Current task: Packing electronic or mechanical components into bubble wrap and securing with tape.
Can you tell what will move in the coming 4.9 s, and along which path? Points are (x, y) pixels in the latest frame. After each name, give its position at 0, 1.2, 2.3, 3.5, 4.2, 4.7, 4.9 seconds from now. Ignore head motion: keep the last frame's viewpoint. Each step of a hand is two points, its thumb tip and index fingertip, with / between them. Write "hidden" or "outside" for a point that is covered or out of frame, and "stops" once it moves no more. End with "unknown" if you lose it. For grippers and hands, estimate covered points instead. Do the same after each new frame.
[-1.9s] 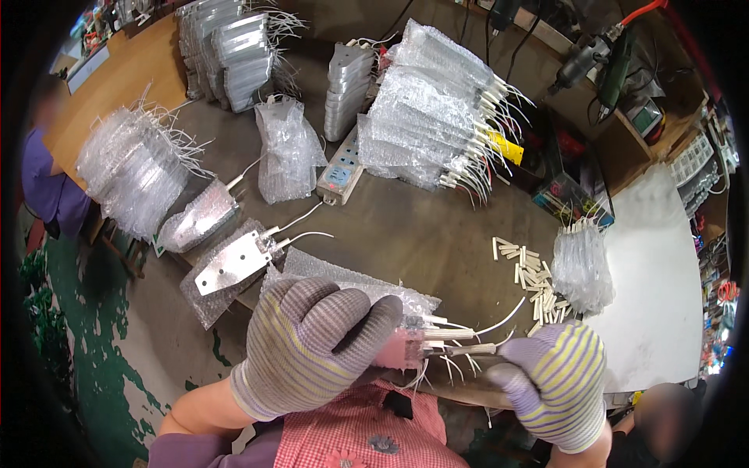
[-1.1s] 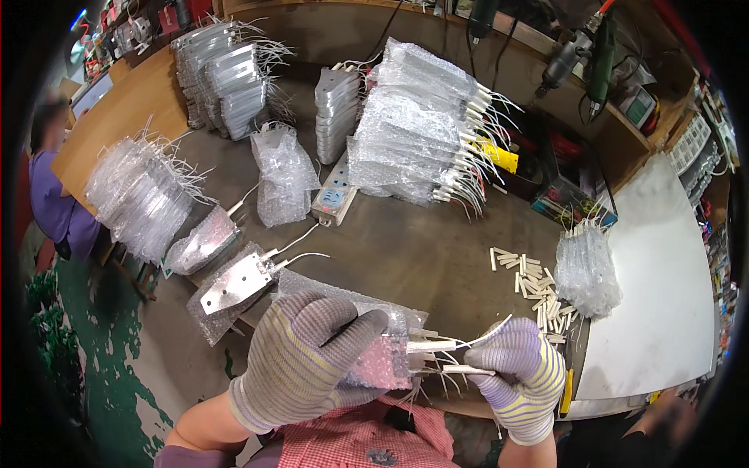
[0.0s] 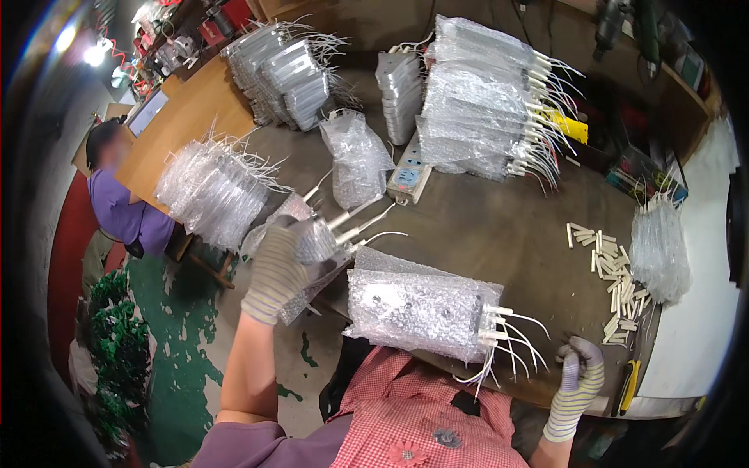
bubble-wrapped metal plate with white wires: (310, 242) (459, 214) hidden hidden hidden hidden hidden
bubble-wrapped metal plate with white wires: (311, 281) (445, 232) (457, 238) stops
small stack of bubble-wrapped metal plates: (421, 314) (421, 314) (480, 215) stops
bubble-wrapped metal plate with white wires: hidden hidden (409, 313) (409, 313) (409, 313) (409, 313) (429, 322)
short cream insulating sleeve: (348, 236) (498, 238) hidden hidden hidden hidden hidden
short cream insulating sleeve: hidden hidden hidden (572, 295) (559, 337) (524, 341) (510, 340)
left hand: (331, 265)/(311, 226) (463, 250)/(489, 203) (458, 257)/(497, 181) (500, 340)/(507, 328) (518, 341)/(519, 333) (501, 348)/(511, 313) (435, 355)/(449, 289)
right hand: (569, 354)/(573, 343) (541, 362)/(548, 355) (534, 363)/(541, 355) (577, 304)/(582, 298) (565, 338)/(565, 331) (527, 349)/(531, 337) (513, 345)/(515, 335)

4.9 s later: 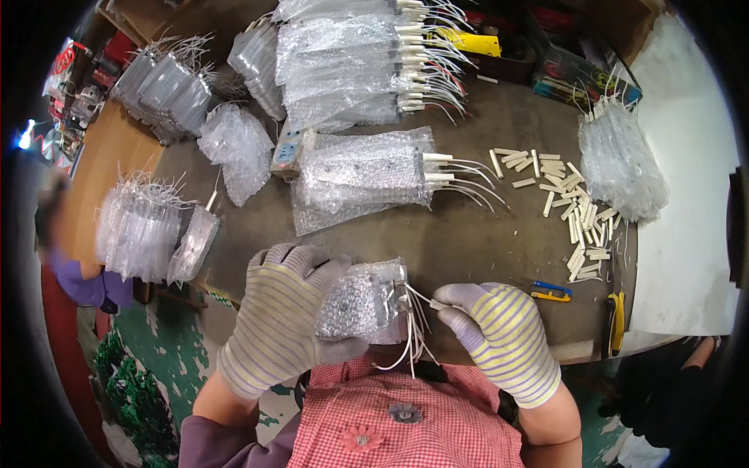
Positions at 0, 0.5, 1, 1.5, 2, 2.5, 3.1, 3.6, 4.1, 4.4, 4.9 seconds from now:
bubble-wrapped metal plate with white wires: (345, 302) (349, 313) (349, 312) (363, 331) (368, 354) (356, 315) (336, 296) (346, 301) (348, 329) (326, 324) (319, 322)
short cream insulating sleeve: (439, 305) (445, 307) (454, 308) (467, 311) (458, 330) (433, 297) (401, 284) (404, 282) (410, 318) (379, 306) (365, 289)
short white lead wire: hidden hidden (415, 366) (421, 390) (373, 299) (439, 369) (424, 331) (424, 332) (452, 323) (469, 318) (483, 285)
blue and yellow thread snips: (547, 291) (547, 291) (547, 291) hidden hidden hidden (546, 287) (544, 271) (550, 275) stops
left hand: (359, 338)/(348, 264) (354, 344)/(351, 283) (357, 341)/(345, 272) (361, 376)/(381, 278) (361, 376)/(389, 285) (363, 359)/(359, 277) (389, 379)/(415, 340) (375, 329)/(364, 262) (375, 344)/(355, 287) (364, 332)/(328, 271) (359, 330)/(315, 259)
right hand: (445, 311)/(444, 299) (420, 310)/(416, 294) (428, 307)/(434, 290) (472, 302)/(483, 283) (459, 311)/(473, 295) (472, 294)/(472, 264) (543, 297)/(549, 282) (548, 271)/(555, 258) (410, 386)/(410, 370) (466, 323)/(471, 320) (487, 292)/(492, 288)

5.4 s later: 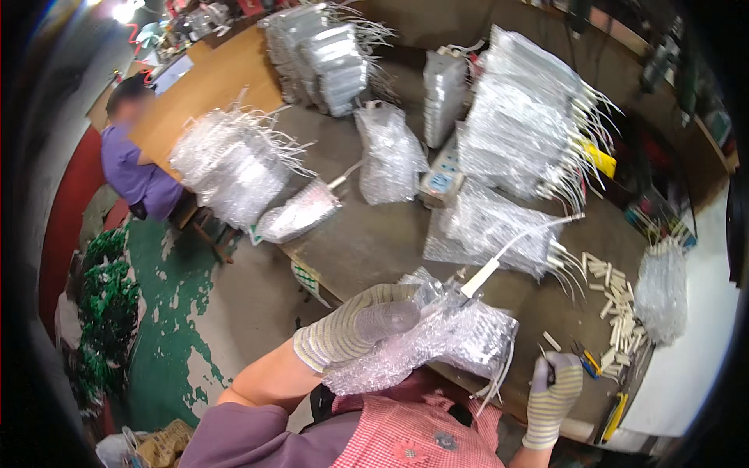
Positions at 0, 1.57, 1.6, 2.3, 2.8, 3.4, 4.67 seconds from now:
bubble-wrapped metal plate with white wires: (396, 347) (322, 198) (324, 201) (322, 214) stops
bubble-wrapped metal plate with white wires: (468, 333) (468, 333) (468, 333) (471, 337) (480, 343) (473, 352) (455, 326)
short cream insulating sleeve: (480, 278) (344, 175) (346, 178) (354, 181) stops
short cream insulating sleeve: (551, 342) (551, 342) (551, 342) (551, 342) (551, 342) (551, 342) (554, 368)
short white lead wire: (544, 355) (649, 356) (647, 356) hidden hidden hidden hidden
left hand: (411, 313)/(446, 300) (323, 199)/(321, 173) (329, 198)/(328, 171) (462, 372)/(473, 310) (460, 374)/(491, 315) (452, 393)/(487, 329) (510, 369)/(519, 360)
right hand: (545, 361)/(548, 359) (640, 364)/(652, 354) (635, 364)/(650, 353) (516, 385)/(521, 353) (561, 375)/(567, 353) (507, 399)/(527, 379) (551, 370)/(553, 355)

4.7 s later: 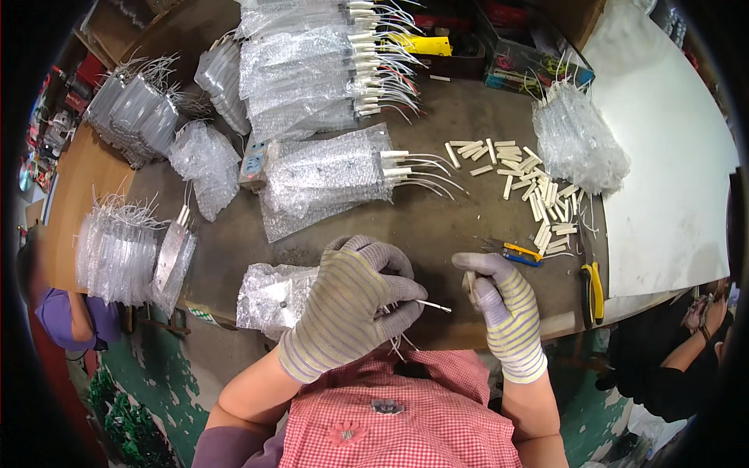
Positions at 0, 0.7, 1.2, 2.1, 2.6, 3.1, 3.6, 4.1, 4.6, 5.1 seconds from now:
bubble-wrapped metal plate with white wires: (307, 300) (294, 292) (302, 265) (323, 256) (304, 275) (308, 282) (303, 293) (302, 295) (318, 294) (327, 317)
short cream insulating sleeve: (470, 282) hidden hidden hidden (349, 258) (352, 264) (353, 265) (354, 267) (356, 268) (383, 298)
short cream insulating sleeve: hidden hidden hidden hidden hidden hidden (458, 287) (447, 315) (378, 295) (380, 324)
left hand: (412, 310)/(416, 295) (365, 311)/(366, 285) (313, 310)/(307, 261) (338, 316)/(328, 263) (324, 301)/(303, 259) (341, 315)/(314, 258) (385, 307)/(386, 293) (397, 318)/(398, 297) (324, 325)/(300, 260) (339, 352)/(328, 274)
right hand: (471, 285)/(463, 268) (411, 307)/(411, 298) (359, 285)/(364, 274) (400, 284)/(398, 261) (415, 307)/(412, 249) (541, 202)/(551, 199) (462, 292)/(467, 283) (452, 322)/(453, 310) (393, 309)/(386, 292) (388, 332)/(386, 320)

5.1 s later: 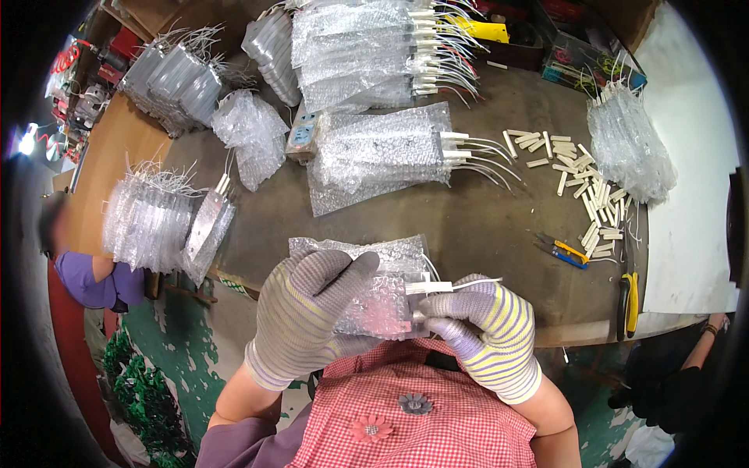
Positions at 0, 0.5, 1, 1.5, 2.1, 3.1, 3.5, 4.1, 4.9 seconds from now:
bubble-wrapped metal plate with white wires: (377, 180) (377, 180) (377, 180) (377, 180) (377, 180) (377, 180) (377, 180) (373, 173) outside
small stack of bubble-wrapped metal plates: (382, 149) (382, 149) (382, 149) (393, 154) (381, 76) outside outside outside outside
bubble-wrapped metal plate with white wires: (363, 302) (383, 152) (385, 149) (377, 142) (353, 72) outside outside outside outside
short cream insulating sleeve: (429, 288) (449, 137) (436, 142) (426, 138) (416, 59) outside outside outside hidden
short cream insulating sleeve: (424, 315) (451, 158) (434, 161) (423, 157) (415, 80) outside outside outside hidden
left hand: (376, 339)/(377, 258) (403, 194)/(394, 120) (383, 188)/(403, 107) (383, 186)/(403, 103) (374, 140)/(399, 35) (381, 31)/outside (374, 16)/outside (381, 199)/(387, 148) (344, 8)/outside
right hand: (430, 323)/(430, 310) (492, 276)/(514, 231) (465, 293)/(475, 256) (455, 293)/(461, 264) (457, 297)/(457, 276) (451, 300)/(454, 281) stops

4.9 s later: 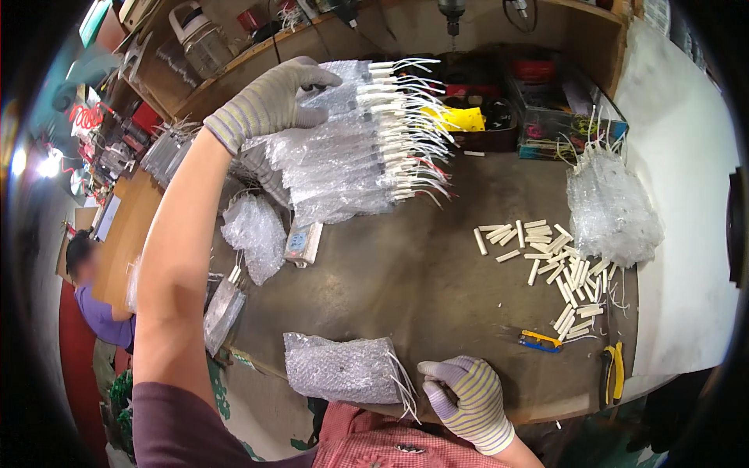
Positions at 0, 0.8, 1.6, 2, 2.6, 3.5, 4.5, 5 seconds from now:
bubble-wrapped metal plate with white wires: (342, 369) (351, 367) (353, 345) (344, 351) (328, 381) (327, 381) (348, 389) (349, 371)
handful of cream insulating sleeves: hidden hidden hidden hidden hidden (477, 262) (477, 262) (500, 248)
left hand: (320, 121)/(338, 83) (366, 391)/(358, 342) (383, 373)/(353, 319) (377, 381)/(336, 310) (361, 395)/(342, 336) (339, 382)/(345, 345) (365, 394)/(361, 361) (374, 392)/(364, 342)
right hand: (427, 384)/(425, 369) (434, 380)/(430, 366) (359, 369)/(366, 336) (393, 386)/(389, 365) (411, 402)/(402, 390) (421, 399)/(424, 395) (402, 400)/(415, 383) (501, 240)/(515, 236)

